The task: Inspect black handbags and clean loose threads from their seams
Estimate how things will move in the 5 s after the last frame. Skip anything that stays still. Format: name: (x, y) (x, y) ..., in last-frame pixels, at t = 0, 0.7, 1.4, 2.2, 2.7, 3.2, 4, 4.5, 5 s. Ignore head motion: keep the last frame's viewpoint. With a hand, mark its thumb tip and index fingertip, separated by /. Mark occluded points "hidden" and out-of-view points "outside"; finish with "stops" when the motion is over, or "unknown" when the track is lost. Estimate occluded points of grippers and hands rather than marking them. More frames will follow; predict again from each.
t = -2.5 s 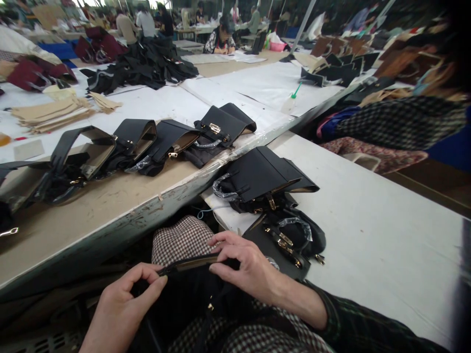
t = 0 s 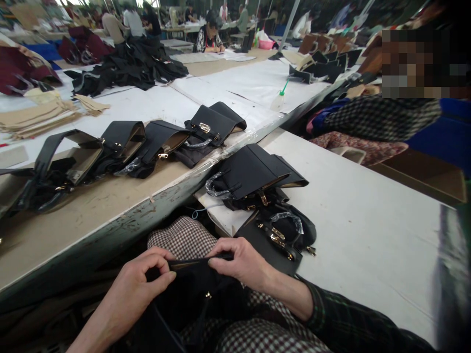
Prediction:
black handbag with gold hardware: (197, 299) (192, 302) (195, 308) (203, 307) (204, 309) (203, 309) (200, 313) (212, 294) (217, 295)
left hand: (174, 270)/(163, 283) (174, 263)/(168, 274) (176, 267)/(167, 269) (179, 268)/(165, 273) (178, 271)/(163, 277) (179, 269)/(163, 276) (179, 267)/(166, 271) (165, 284)/(170, 279) (176, 272)/(181, 268)
right hand: (213, 263)/(208, 263) (214, 260)/(213, 263) (191, 267)/(206, 266) (176, 280)/(188, 268) (201, 259)/(207, 266) (187, 270)/(190, 268) (180, 284)/(185, 277) (201, 260)/(206, 259) (186, 267)/(179, 260)

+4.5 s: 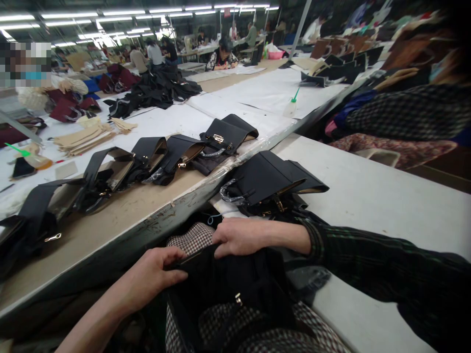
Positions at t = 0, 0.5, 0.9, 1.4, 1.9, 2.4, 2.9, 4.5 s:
black handbag with gold hardware: (230, 289) (234, 292) (229, 295) (230, 297) (229, 296) (230, 293) (232, 290) (224, 312)
left hand: (188, 276)/(192, 272) (196, 267)/(200, 265) (195, 268)/(202, 260) (195, 272)/(200, 265) (193, 268)/(197, 265) (192, 263)/(197, 261) (200, 263)/(200, 265) (180, 283)/(193, 285)
right hand: (219, 258)/(223, 258) (205, 264)/(199, 258) (204, 265)/(195, 259) (203, 268)/(200, 264) (201, 259)/(203, 258) (201, 260)/(199, 245) (203, 263)/(197, 252) (209, 263)/(210, 271)

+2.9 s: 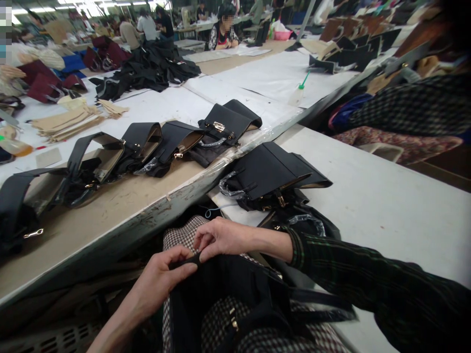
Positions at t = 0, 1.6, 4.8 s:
black handbag with gold hardware: (233, 294) (224, 319) (230, 336)
left hand: (198, 264)/(198, 266) (176, 289)/(190, 289) unknown
right hand: (201, 264)/(195, 252) (208, 265)/(209, 272) (224, 294)/(217, 295)

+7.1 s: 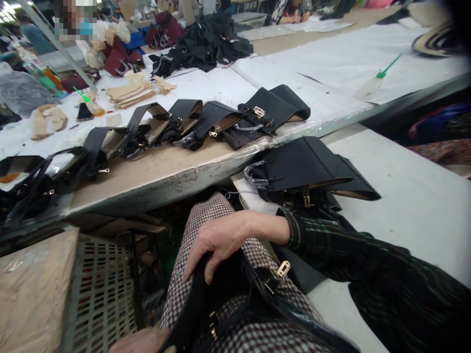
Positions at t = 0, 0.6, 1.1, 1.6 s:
black handbag with gold hardware: (228, 304) (218, 298) (205, 289) (211, 288)
right hand: (212, 285)/(189, 286) (203, 275)/(195, 274) (192, 257)/(190, 253) (193, 258)/(191, 257)

